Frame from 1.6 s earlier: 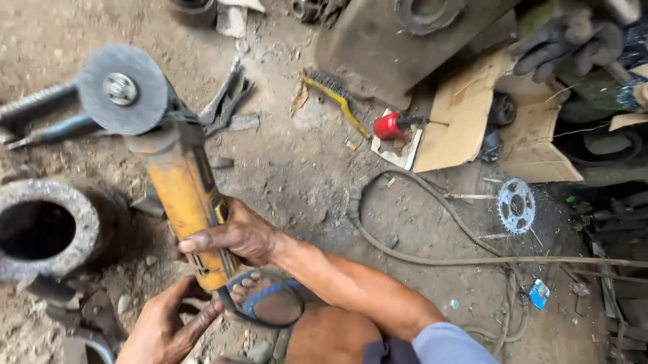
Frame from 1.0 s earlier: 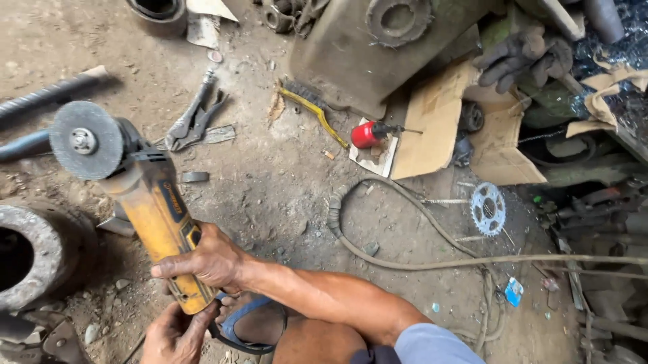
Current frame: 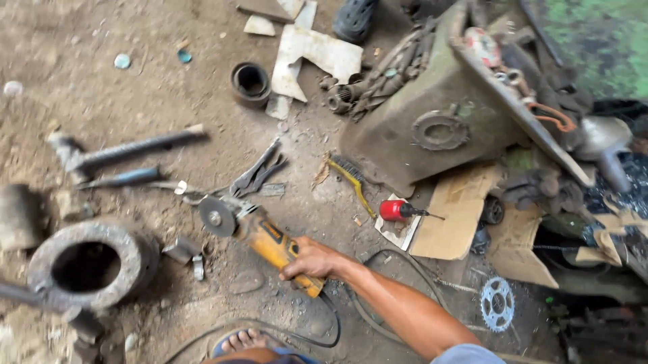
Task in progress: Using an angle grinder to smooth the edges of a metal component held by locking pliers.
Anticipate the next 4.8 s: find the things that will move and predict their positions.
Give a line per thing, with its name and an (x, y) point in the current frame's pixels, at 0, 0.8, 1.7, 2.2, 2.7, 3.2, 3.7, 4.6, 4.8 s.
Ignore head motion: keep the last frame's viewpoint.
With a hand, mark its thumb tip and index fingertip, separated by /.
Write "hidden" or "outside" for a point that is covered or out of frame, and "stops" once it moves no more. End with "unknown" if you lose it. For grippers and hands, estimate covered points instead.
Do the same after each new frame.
yellow angle grinder: (263, 241) (232, 241) (191, 262) (191, 255) (192, 255) (193, 255) (190, 256) (170, 261) (173, 264)
locking pliers with clamped metal piece: (86, 349) (123, 339) (111, 353) (114, 347) (108, 353) (101, 360) (102, 361) (105, 357) (100, 363)
left hand: (138, 339)/(121, 336) (171, 338)/(151, 327) (164, 342)/(141, 344) (160, 341)/(142, 343) (153, 346)/(153, 347) (155, 339)/(137, 343) stops
right hand: (280, 277)/(280, 265) (269, 281)/(262, 264) (236, 301)/(230, 275) (233, 299)/(227, 269) (236, 299)/(227, 273) (236, 300)/(228, 271) (233, 303)/(227, 271) (222, 303)/(215, 274) (223, 308)/(219, 277)

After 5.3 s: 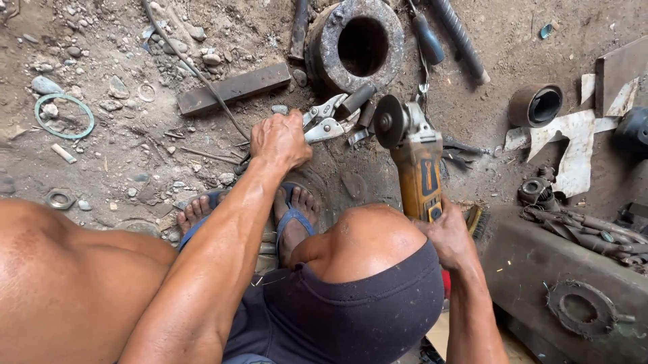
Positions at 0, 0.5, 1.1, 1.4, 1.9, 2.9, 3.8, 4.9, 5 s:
yellow angle grinder: (417, 164) (421, 153) (421, 144) (419, 137) (421, 131) (419, 129) (418, 125) (421, 122) (421, 119)
left hand: (303, 147)/(292, 131) (311, 126)/(294, 124) (302, 138)/(295, 125) (300, 137)/(294, 124) (302, 134)/(297, 125) (299, 130)/(291, 117) (305, 135)/(295, 123) (298, 128)/(295, 122) (298, 127)/(295, 121)
right hand: (396, 222)/(405, 197) (403, 218)/(414, 197) (404, 208)/(417, 184) (404, 208)/(420, 182) (396, 198)/(413, 178) (399, 194)/(413, 176) (402, 193)/(417, 172) stops

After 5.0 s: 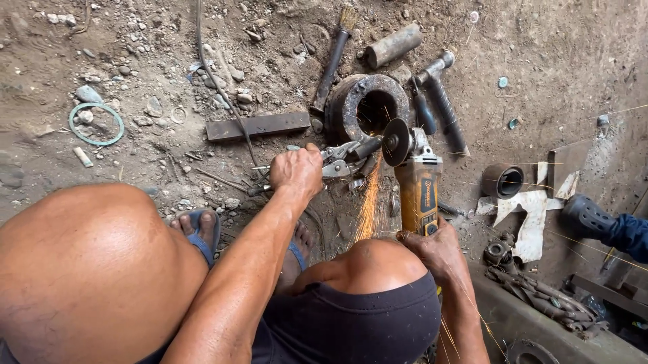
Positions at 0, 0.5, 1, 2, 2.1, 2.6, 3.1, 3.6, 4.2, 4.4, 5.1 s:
yellow angle grinder: (418, 180) (417, 183) (416, 188) (414, 194) (414, 195) (415, 190) (418, 180) (416, 185) (414, 193) (414, 196) (416, 189)
right hand: (399, 237)/(409, 224) (397, 242)/(410, 226) (395, 245)/(411, 230) (394, 252)/(410, 231) (393, 253)/(408, 232) (393, 249)/(409, 231) (393, 238)/(409, 222) (396, 242)/(409, 225) (394, 251)/(411, 233) (394, 254)/(409, 235) (394, 247)/(410, 229)

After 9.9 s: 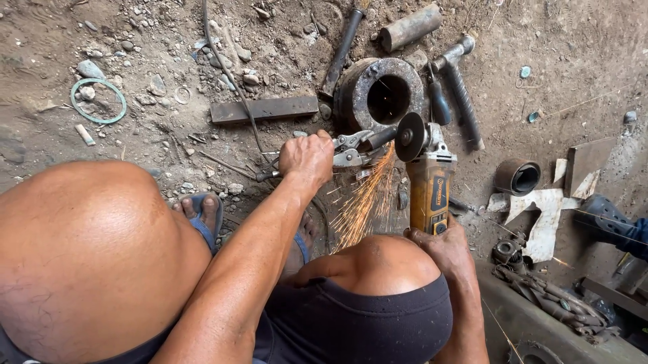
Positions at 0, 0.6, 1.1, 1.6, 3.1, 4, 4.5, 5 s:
right hand: (404, 235)/(416, 221) (404, 232)/(417, 219) (406, 237)/(419, 222) (402, 245)/(421, 228) (399, 238)/(418, 220) (404, 234)/(420, 220) (404, 243)/(423, 226) (402, 248)/(421, 228)

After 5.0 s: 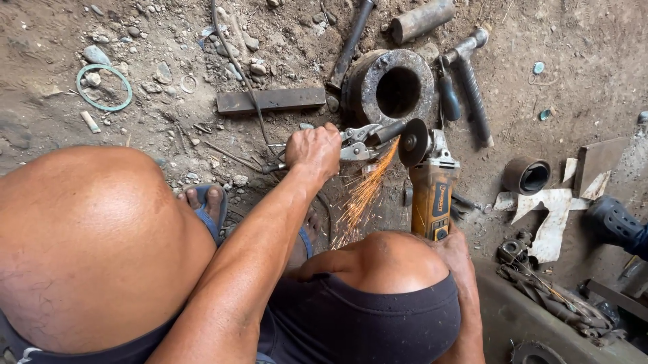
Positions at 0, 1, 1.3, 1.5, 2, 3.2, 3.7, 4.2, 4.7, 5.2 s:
yellow angle grinder: (431, 183) (437, 172) (438, 170) (437, 170) (436, 172) (431, 184) (430, 187) (433, 181) (437, 175) (438, 169)
right hand: (406, 244)/(426, 225) (407, 232)/(424, 216) (412, 230)/(427, 216) (408, 229)/(424, 216) (407, 230)/(424, 216) (421, 248)/(432, 228) (417, 239)/(428, 219) (426, 241)/(436, 221) (407, 230)/(427, 215) (408, 228)/(425, 214)

